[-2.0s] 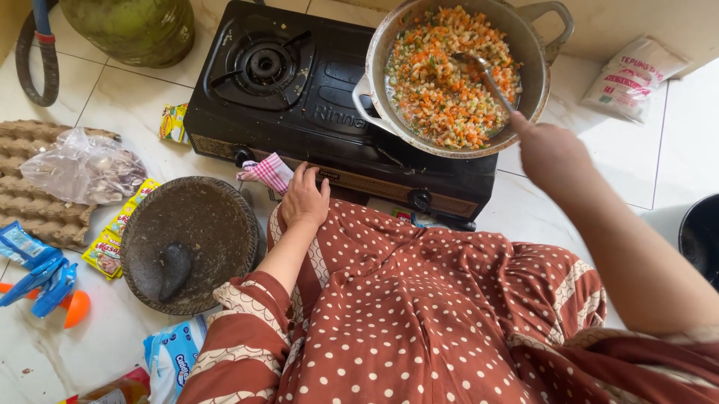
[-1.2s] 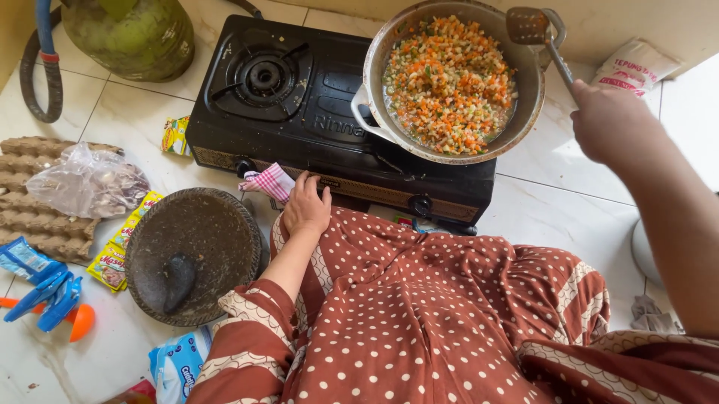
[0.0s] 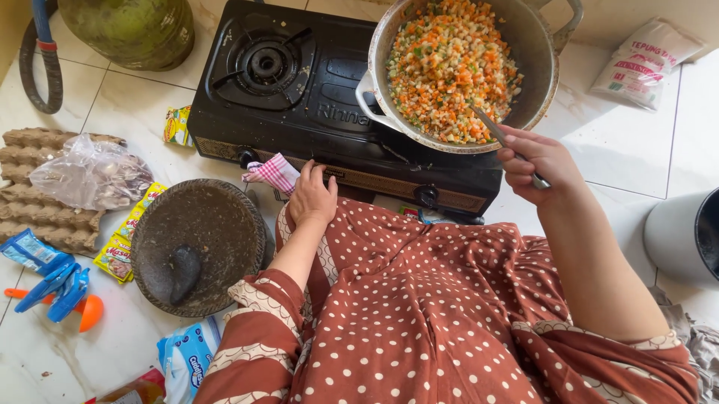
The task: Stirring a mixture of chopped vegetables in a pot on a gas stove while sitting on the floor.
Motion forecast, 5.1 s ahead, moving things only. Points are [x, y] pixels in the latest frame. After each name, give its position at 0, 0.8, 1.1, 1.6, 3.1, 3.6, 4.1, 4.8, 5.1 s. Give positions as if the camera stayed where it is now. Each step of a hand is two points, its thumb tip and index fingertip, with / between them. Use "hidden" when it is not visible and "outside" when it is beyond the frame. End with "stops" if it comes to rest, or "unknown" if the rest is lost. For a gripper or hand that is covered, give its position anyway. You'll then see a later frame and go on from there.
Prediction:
metal slotted spatula: [492, 127] [536, 71] [546, 78] [527, 105] hidden hidden hidden [514, 112] [512, 102]
left hand: [332, 179]/[323, 170] [331, 179]/[321, 168] [331, 179]/[321, 167] [333, 176]/[324, 166] [333, 184]/[338, 177] [335, 183]/[336, 167] [326, 173]/[320, 159] stops
right hand: [507, 135]/[500, 126] [539, 130]/[546, 100] [547, 132]/[554, 100] [525, 146]/[532, 127] unknown

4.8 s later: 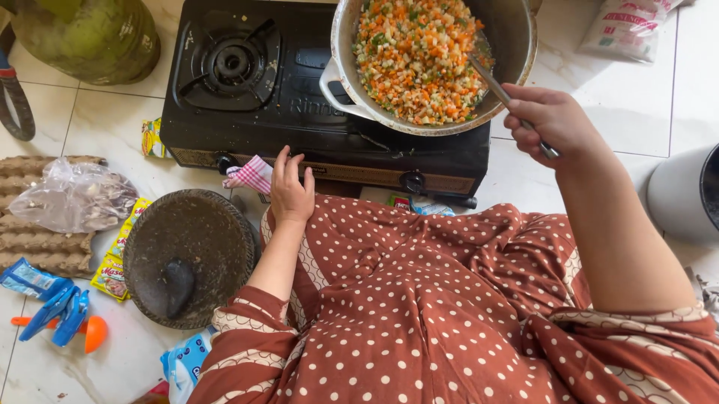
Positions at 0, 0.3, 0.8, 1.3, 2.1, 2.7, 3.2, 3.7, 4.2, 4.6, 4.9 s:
metal slotted spatula: [491, 82] [486, 71] [449, 96] [483, 76] [466, 21] [462, 74] [502, 0] [396, 47] [431, 94] [499, 116] [491, 140]
right hand: [514, 103]/[502, 87] [515, 123]/[507, 93] [493, 162]/[484, 135] [511, 129]/[509, 106] [486, 71]/[475, 38] [530, 135]/[503, 97] [537, 54]/[532, 23] [418, 123]/[417, 85] [517, 137]/[483, 109] [587, 189]/[559, 141] [550, 213]/[543, 179]

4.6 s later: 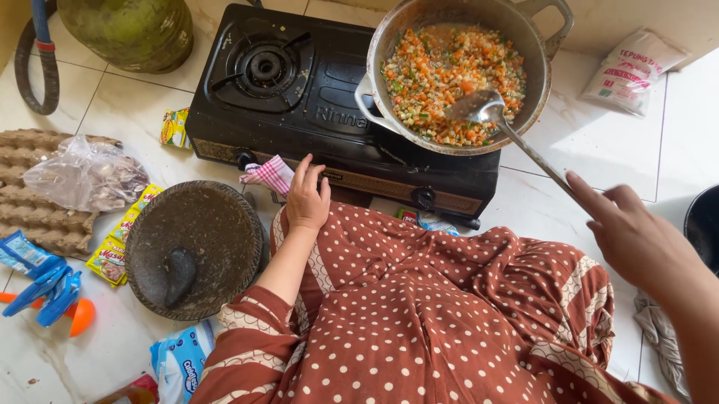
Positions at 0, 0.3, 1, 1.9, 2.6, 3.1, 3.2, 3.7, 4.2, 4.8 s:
metal slotted spatula: [519, 143] [509, 163] [474, 121] [521, 119] [543, 102] [494, 135] [497, 134] [489, 121] [515, 107] [498, 139]
right hand: [595, 218]/[573, 172] [559, 237]/[556, 205] [515, 181]/[511, 164] [531, 176]/[531, 151] [547, 159]/[548, 131] [513, 160]/[502, 143] [516, 161]/[504, 143] [509, 172]/[503, 140] [527, 179]/[531, 143] [519, 168]/[507, 147]

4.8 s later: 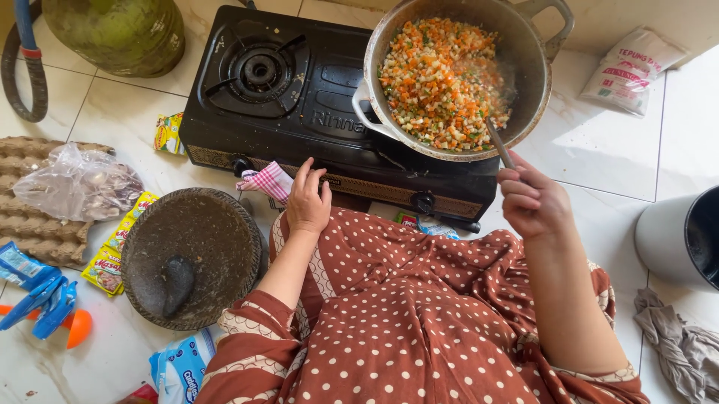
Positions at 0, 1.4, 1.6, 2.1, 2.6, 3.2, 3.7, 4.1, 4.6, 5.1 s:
metal slotted spatula: [497, 140] [474, 117] [501, 118] [506, 152] [463, 121] [506, 115] [474, 95] [498, 125] [486, 142] [509, 130]
right hand: [518, 170]/[505, 148] [494, 180]/[495, 149] [518, 173]/[520, 143] [544, 231]/[535, 191] [498, 185]/[492, 157] [542, 172]/[538, 149] [495, 153]/[493, 129] [545, 202]/[537, 167] [523, 210]/[515, 179] [565, 193]/[558, 172]

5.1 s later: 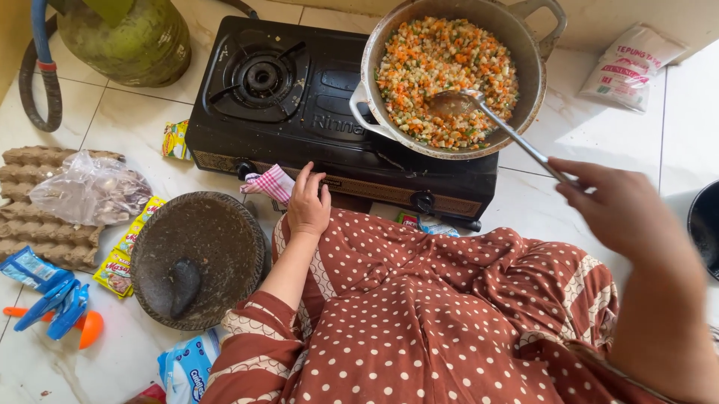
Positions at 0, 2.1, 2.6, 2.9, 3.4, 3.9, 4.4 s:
metal slotted spatula: [506, 128] hidden hidden hidden [479, 143] [461, 127] [526, 118]

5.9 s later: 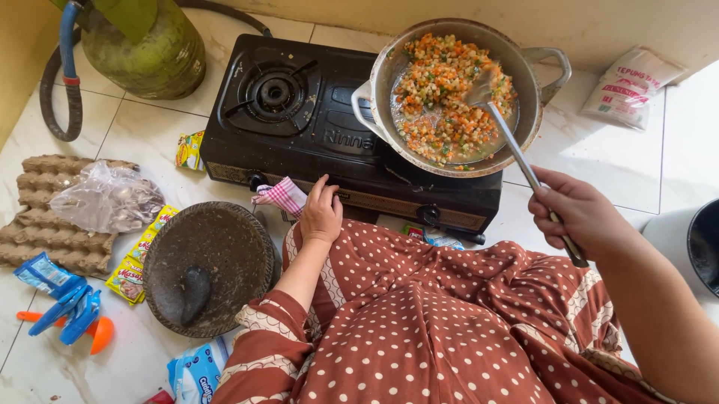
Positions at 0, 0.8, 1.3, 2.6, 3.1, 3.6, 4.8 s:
metal slotted spatula: [511, 144] [439, 90] [498, 135] [456, 134] [503, 135] [532, 133] [544, 147]
pink and white checkered cloth: [282, 195] [282, 195] [282, 195] [282, 195] [282, 195] [292, 192] [370, 117]
left hand: [336, 199]/[337, 190] [336, 198]/[336, 190] [336, 199]/[337, 190] [335, 199]/[336, 191] [320, 196]/[300, 178] [292, 191]/[265, 192] [363, 107]/[355, 112]
right hand: [540, 189]/[525, 168] [452, 121]/[454, 102] [510, 172]/[503, 149] [500, 164]/[486, 143] [551, 180]/[531, 163] [564, 212]/[553, 180] [567, 216]/[557, 188]

